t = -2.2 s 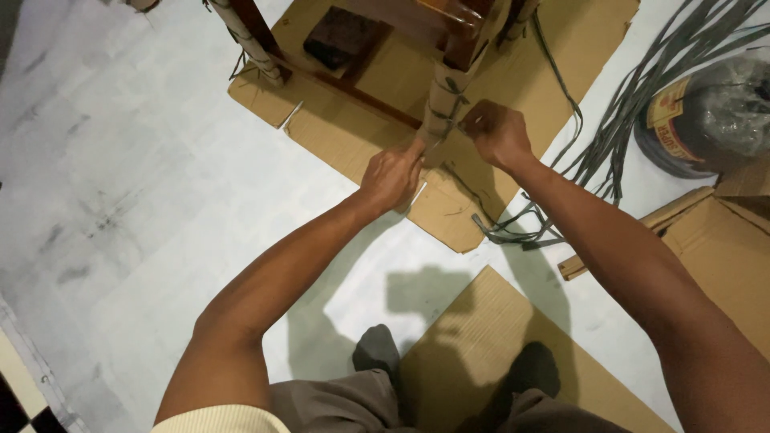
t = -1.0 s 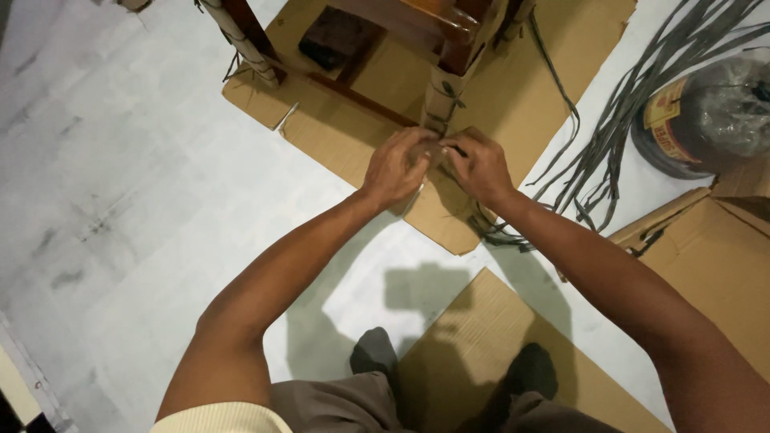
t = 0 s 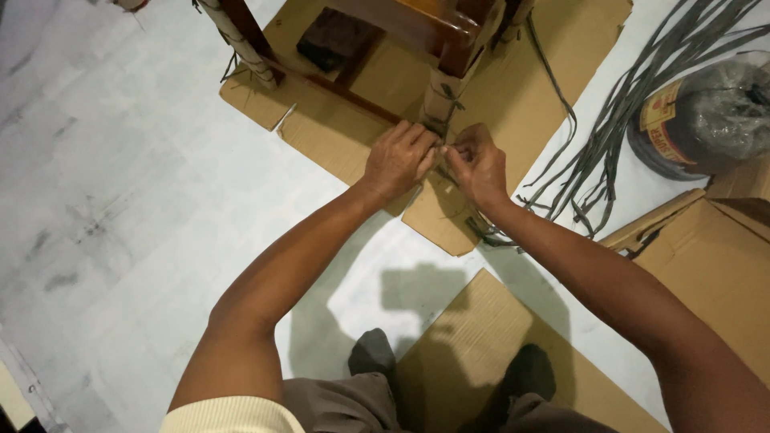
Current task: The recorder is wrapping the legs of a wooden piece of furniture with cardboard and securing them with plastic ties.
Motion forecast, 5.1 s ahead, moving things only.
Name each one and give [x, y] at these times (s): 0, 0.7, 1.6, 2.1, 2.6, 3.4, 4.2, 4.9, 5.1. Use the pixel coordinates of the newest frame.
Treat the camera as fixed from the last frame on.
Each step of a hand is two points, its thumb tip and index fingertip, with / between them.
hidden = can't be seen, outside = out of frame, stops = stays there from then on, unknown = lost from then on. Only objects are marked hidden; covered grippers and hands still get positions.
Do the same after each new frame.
bunch of dark plastic ties: [614, 111] [614, 111] [614, 111] [614, 111] [614, 111] [614, 111] [614, 111] [614, 111] [615, 146]
left hand: [435, 151]/[432, 141] [431, 151]/[430, 141] [427, 156]/[426, 142] [421, 147]/[419, 142] [419, 148]/[415, 140] [422, 172]/[435, 146] [441, 208]/[444, 203] [449, 234]/[449, 228] [442, 233]/[445, 228]
right hand: [446, 148]/[461, 140] [447, 150]/[445, 142] [441, 154]/[439, 149] [444, 154]/[450, 148] [458, 152]/[463, 148] [449, 171]/[449, 162] [538, 202]/[537, 200] [533, 247]/[514, 224] [545, 255]/[533, 247]

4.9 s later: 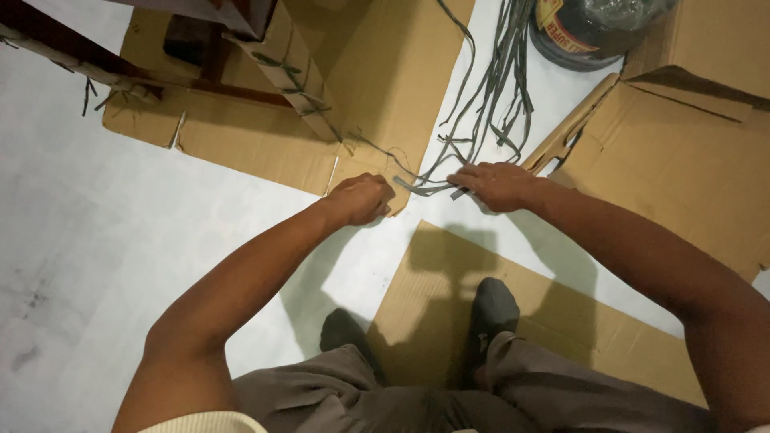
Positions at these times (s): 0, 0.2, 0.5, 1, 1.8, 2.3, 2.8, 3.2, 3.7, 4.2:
dark plastic tie: [403, 167] [403, 167] [403, 167] [430, 167] [385, 147] [423, 119] [386, 85] [394, 135] [386, 134] [385, 140]
bunch of dark plastic ties: [504, 66] [506, 74] [509, 76] [486, 47] stops
left hand: [386, 210]/[386, 203] [380, 210]/[382, 204] [375, 211]/[373, 210] [404, 184]/[411, 144] [327, 153]/[326, 153] [305, 167]/[306, 165] [310, 149]/[286, 123] [315, 147]/[301, 117] [313, 134]/[294, 108] [310, 148]/[311, 149]
right hand: [473, 195]/[449, 177] [487, 199]/[476, 194] [473, 184]/[469, 171] [440, 173]/[442, 168] [410, 147]/[426, 155] [439, 114]/[439, 119] [385, 83]/[378, 83] [362, 102]/[364, 108] [353, 100]/[356, 107] [347, 103]/[350, 111]

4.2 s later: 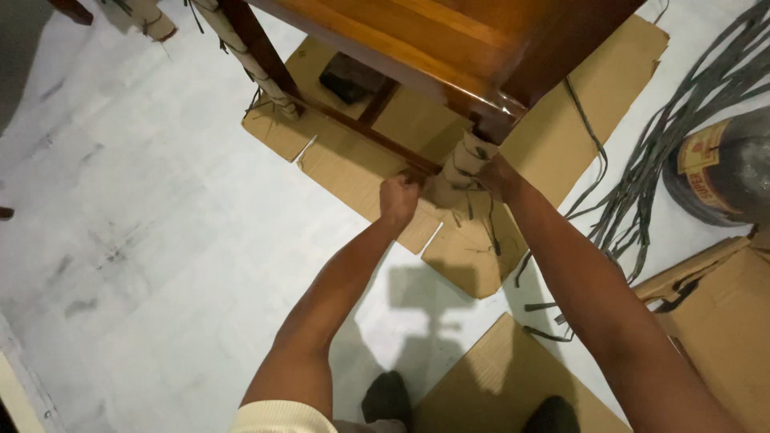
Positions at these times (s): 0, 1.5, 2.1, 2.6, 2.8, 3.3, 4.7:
dark plastic tie: [490, 200] [445, 207] [446, 217] [445, 216] [444, 210] [443, 210] [445, 201]
left hand: [414, 184]/[412, 184] [430, 200]/[432, 201] [445, 203]/[445, 208] [446, 212]/[441, 213] [447, 213]/[445, 219] [439, 211]/[441, 210] [441, 206]/[443, 197]
right hand: [470, 156]/[469, 164] [462, 207]/[464, 204] [452, 228]/[452, 232] [455, 216]/[462, 215] [447, 204]/[448, 196] [449, 196]/[453, 196] [452, 205]/[452, 201]

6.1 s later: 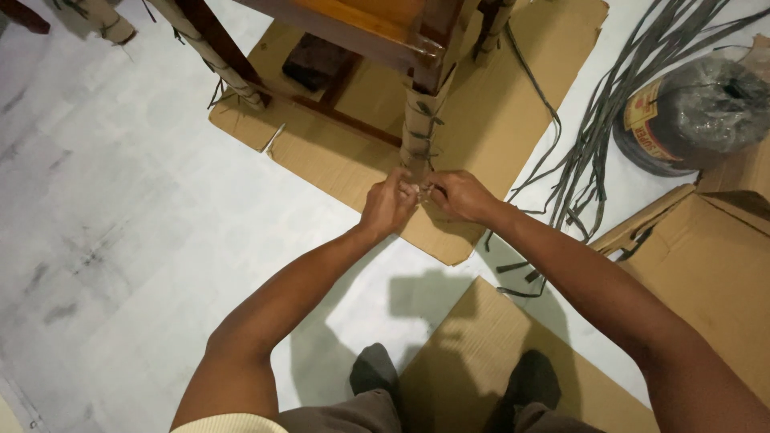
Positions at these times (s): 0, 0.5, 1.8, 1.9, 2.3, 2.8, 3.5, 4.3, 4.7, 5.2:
dark plastic tie: [421, 190] [422, 180] [429, 163] [430, 165] [424, 174] [421, 169] [429, 171] [433, 170] [434, 162] [425, 165]
left hand: [413, 193]/[409, 177] [397, 186]/[401, 181] [403, 193]/[404, 188] [403, 194]/[406, 185] [415, 195]/[413, 192] [413, 174]/[413, 172] [419, 176]/[419, 168] [419, 179]/[418, 170] [423, 173]/[416, 169] [422, 168]/[418, 164]
right hand: [431, 192]/[427, 187] [444, 174]/[444, 168] [452, 156]/[448, 150] [455, 167]/[448, 161] [434, 173]/[427, 172] [424, 173]/[424, 164] [429, 178]/[428, 177] [433, 178]/[436, 180] [433, 171]/[438, 168] [430, 173]/[427, 167]

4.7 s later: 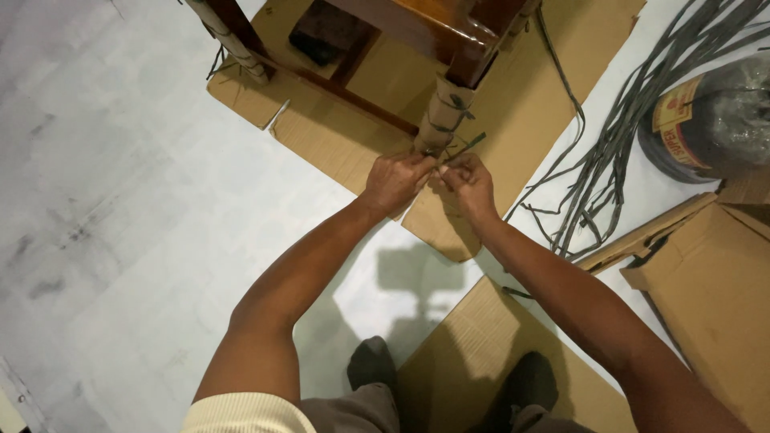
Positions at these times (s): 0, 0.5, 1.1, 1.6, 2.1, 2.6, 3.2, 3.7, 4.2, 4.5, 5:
dark plastic tie: [446, 160] [436, 163] [430, 166] [433, 163] [435, 157] [438, 157] [455, 149] [449, 148] [448, 147] stops
left hand: [435, 172]/[428, 168] [434, 167]/[430, 163] [426, 169]/[419, 161] [427, 167]/[424, 166] [412, 159]/[413, 162] [413, 163]/[413, 163] [422, 174]/[412, 155] [440, 180]/[435, 160] [433, 181]/[430, 161] [433, 182]/[435, 167] [432, 185]/[439, 151]
right hand: [444, 169]/[449, 165] [441, 172]/[438, 164] [437, 171]/[434, 166] [441, 172]/[439, 167] [456, 165]/[458, 159] [461, 164]/[461, 160] [497, 135]/[491, 129] [502, 136]/[497, 136] [484, 155]/[483, 154] [469, 160]/[462, 145] [459, 160]/[449, 139]

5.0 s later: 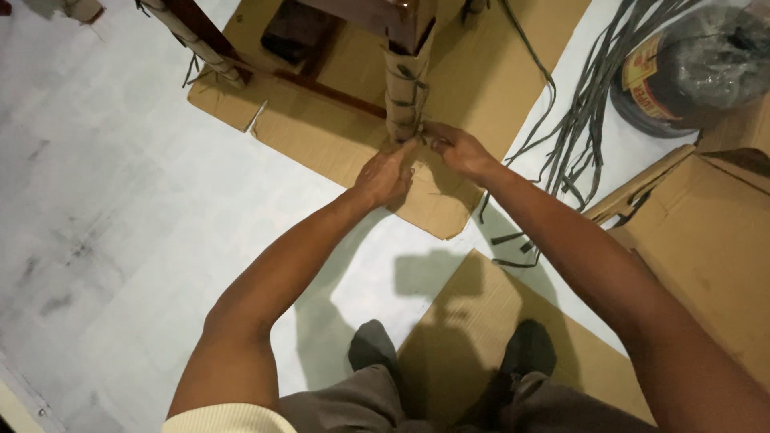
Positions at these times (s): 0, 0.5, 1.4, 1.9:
bunch of dark plastic ties: [592, 89] [592, 89] [592, 89] [605, 98]
left hand: [409, 172]/[414, 138] [420, 181]/[422, 162] [444, 204]/[449, 192] [438, 209]/[445, 190]
right hand: [434, 145]/[424, 125] [491, 178]/[484, 172] [570, 208]/[570, 178] [566, 172]/[568, 153]

